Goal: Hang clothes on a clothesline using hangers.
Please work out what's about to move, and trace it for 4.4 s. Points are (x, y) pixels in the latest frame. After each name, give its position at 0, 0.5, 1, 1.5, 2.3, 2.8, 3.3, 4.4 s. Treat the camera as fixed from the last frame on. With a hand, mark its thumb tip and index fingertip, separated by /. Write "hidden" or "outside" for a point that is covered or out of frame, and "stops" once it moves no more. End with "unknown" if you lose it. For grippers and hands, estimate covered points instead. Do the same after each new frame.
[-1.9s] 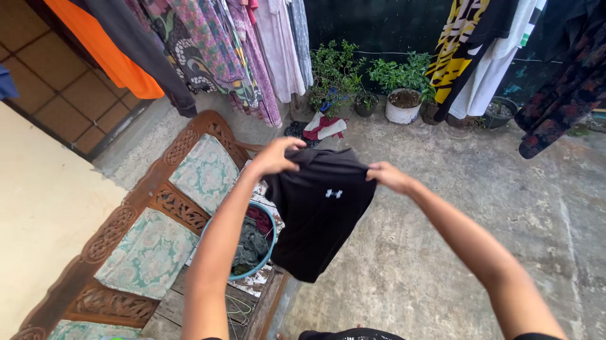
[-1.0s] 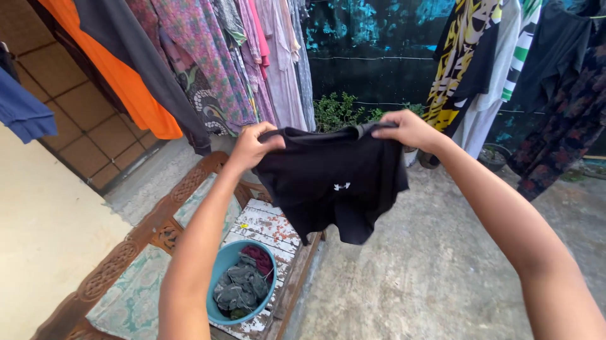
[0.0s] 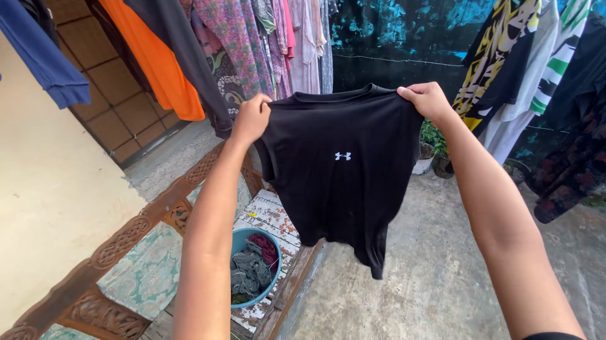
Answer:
black sleeveless shirt with white logo: (341, 170) (319, 179) (306, 284) (275, 325) (251, 332) (238, 330) (254, 323) (375, 299)
thin silver wire hanger: hidden hidden (272, 281) (269, 304) (268, 279) (288, 296) (315, 256) (397, 256)
left hand: (266, 105)/(271, 103) (264, 148)/(265, 149) (298, 292)/(299, 287) (266, 322)/(279, 322) (249, 334)/(253, 338) (240, 331)/(238, 319) (256, 294)/(255, 294) (387, 269)/(390, 276)
right hand: (399, 89)/(398, 94) (373, 125)/(376, 133) (294, 251)/(295, 260) (283, 293)/(284, 300) (291, 283)/(288, 280) (286, 287)/(280, 290) (314, 253)/(314, 271) (409, 248)/(401, 264)

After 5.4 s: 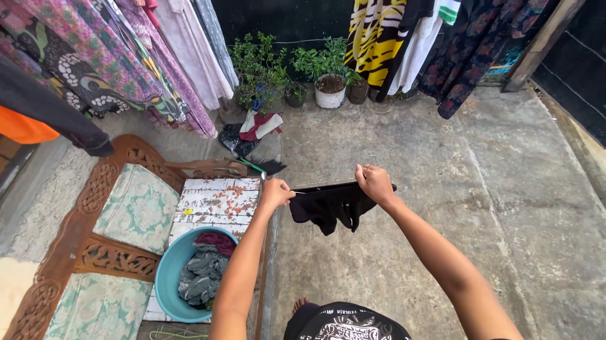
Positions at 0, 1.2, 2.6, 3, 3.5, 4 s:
black sleeveless shirt with white logo: (333, 206) (293, 198) (284, 214) (273, 202) (291, 184) (320, 192)
thin silver wire hanger: (336, 186) hidden (274, 182) (270, 175) (299, 154) (338, 158)
left hand: (293, 193)/(287, 193) (258, 175)/(252, 176) (285, 194)/(284, 200) (264, 207)/(249, 204) (247, 173)/(246, 170) (290, 160)/(293, 155)
right hand: (356, 167)/(362, 178) (300, 152)/(313, 160) (270, 171)/(279, 176) (267, 168)/(275, 174) (310, 136)/(317, 146) (338, 146)/(346, 156)

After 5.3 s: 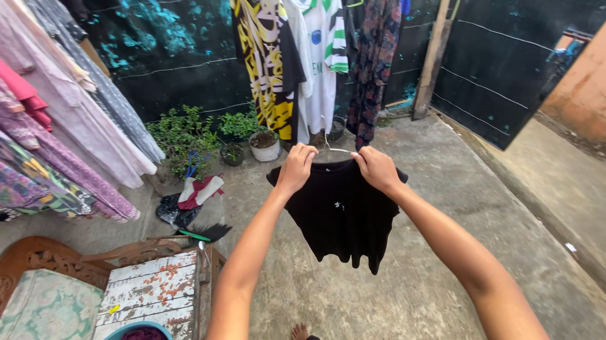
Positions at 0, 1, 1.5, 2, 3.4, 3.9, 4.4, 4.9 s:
black sleeveless shirt with white logo: (341, 210) (250, 125) (235, 67) (222, 17) (203, 8) (201, 9) (211, 8) (211, 8)
thin silver wire hanger: (331, 151) (242, 45) outside outside outside outside outside hidden
left hand: (312, 154)/(316, 153) (210, 63)/(213, 59) (194, 14)/(199, 6) outside outside outside (172, 5)/outside (198, 124)/(185, 123)
right hand: (353, 155)/(362, 158) (274, 53)/(284, 56) (255, 2)/(262, 5) outside outside outside outside (214, 105)/(212, 92)

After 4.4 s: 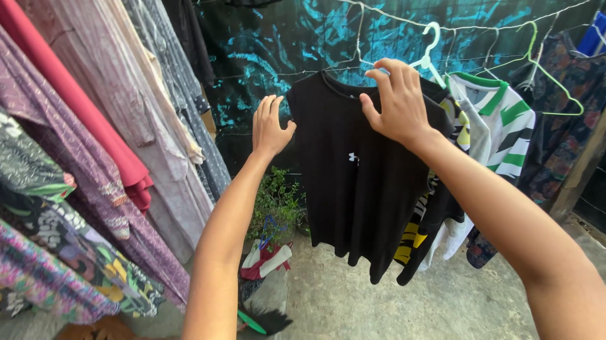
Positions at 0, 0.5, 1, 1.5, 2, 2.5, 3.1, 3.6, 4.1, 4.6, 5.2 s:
left hand: (290, 121)/(279, 97) (281, 256)/(264, 246) outside outside outside outside outside outside outside outside outside
right hand: (364, 96)/(372, 72) (311, 246)/(310, 223) outside outside outside outside outside outside outside outside outside

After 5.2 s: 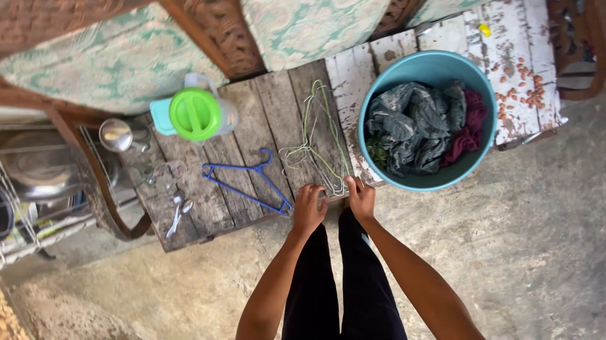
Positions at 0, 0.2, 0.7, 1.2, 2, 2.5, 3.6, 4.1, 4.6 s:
thin silver wire hanger: (336, 187) (363, 196) (418, 200) (463, 219) (486, 142) (466, 134) (478, 151) (457, 153) (457, 156)
grey-green patterned garment: (413, 126) (413, 126) (413, 126) (413, 126) (413, 126) (395, 127) (404, 104) stops
maroon garment: (469, 127) (469, 127) (469, 127) (469, 127) (471, 136) (508, 122) stops
black T-shirt with white lettering: hidden hidden hidden hidden hidden hidden (391, 108) (389, 125) (412, 99)
left hand: (326, 200)/(325, 189) (332, 193)/(333, 172) (389, 214)/(390, 200) (435, 219)/(437, 218) (426, 149)/(443, 140) (403, 129)/(372, 119) (396, 126)/(392, 121) (382, 128)/(374, 131) (376, 110)/(388, 93)
right hand: (349, 177)/(347, 177) (381, 187)/(374, 196) (448, 191)/(448, 196) (511, 211)/(511, 217) (525, 152)/(500, 151) (499, 137)/(479, 140) (518, 139)/(501, 138) (461, 154)/(475, 160) (476, 162)/(487, 159)

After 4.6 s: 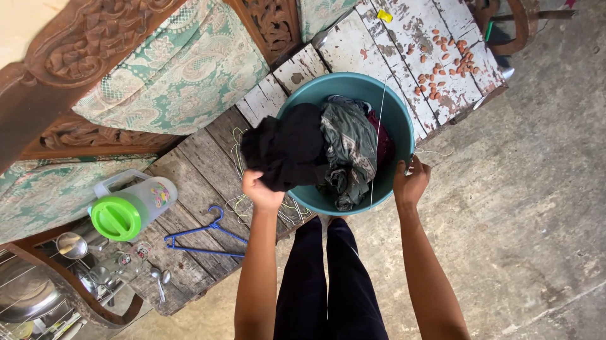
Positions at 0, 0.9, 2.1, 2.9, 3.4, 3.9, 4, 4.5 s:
thin silver wire hanger: (393, 151) (404, 147) hidden hidden hidden hidden hidden hidden
black T-shirt with white lettering: (287, 147) (349, 170) outside hidden outside outside outside outside
left hand: (258, 170)/(266, 146) (316, 169)/(304, 162) outside/(381, 281) unknown
right hand: (402, 162)/(413, 154) (359, 182)/(351, 175) (412, 301)/(412, 299) unknown

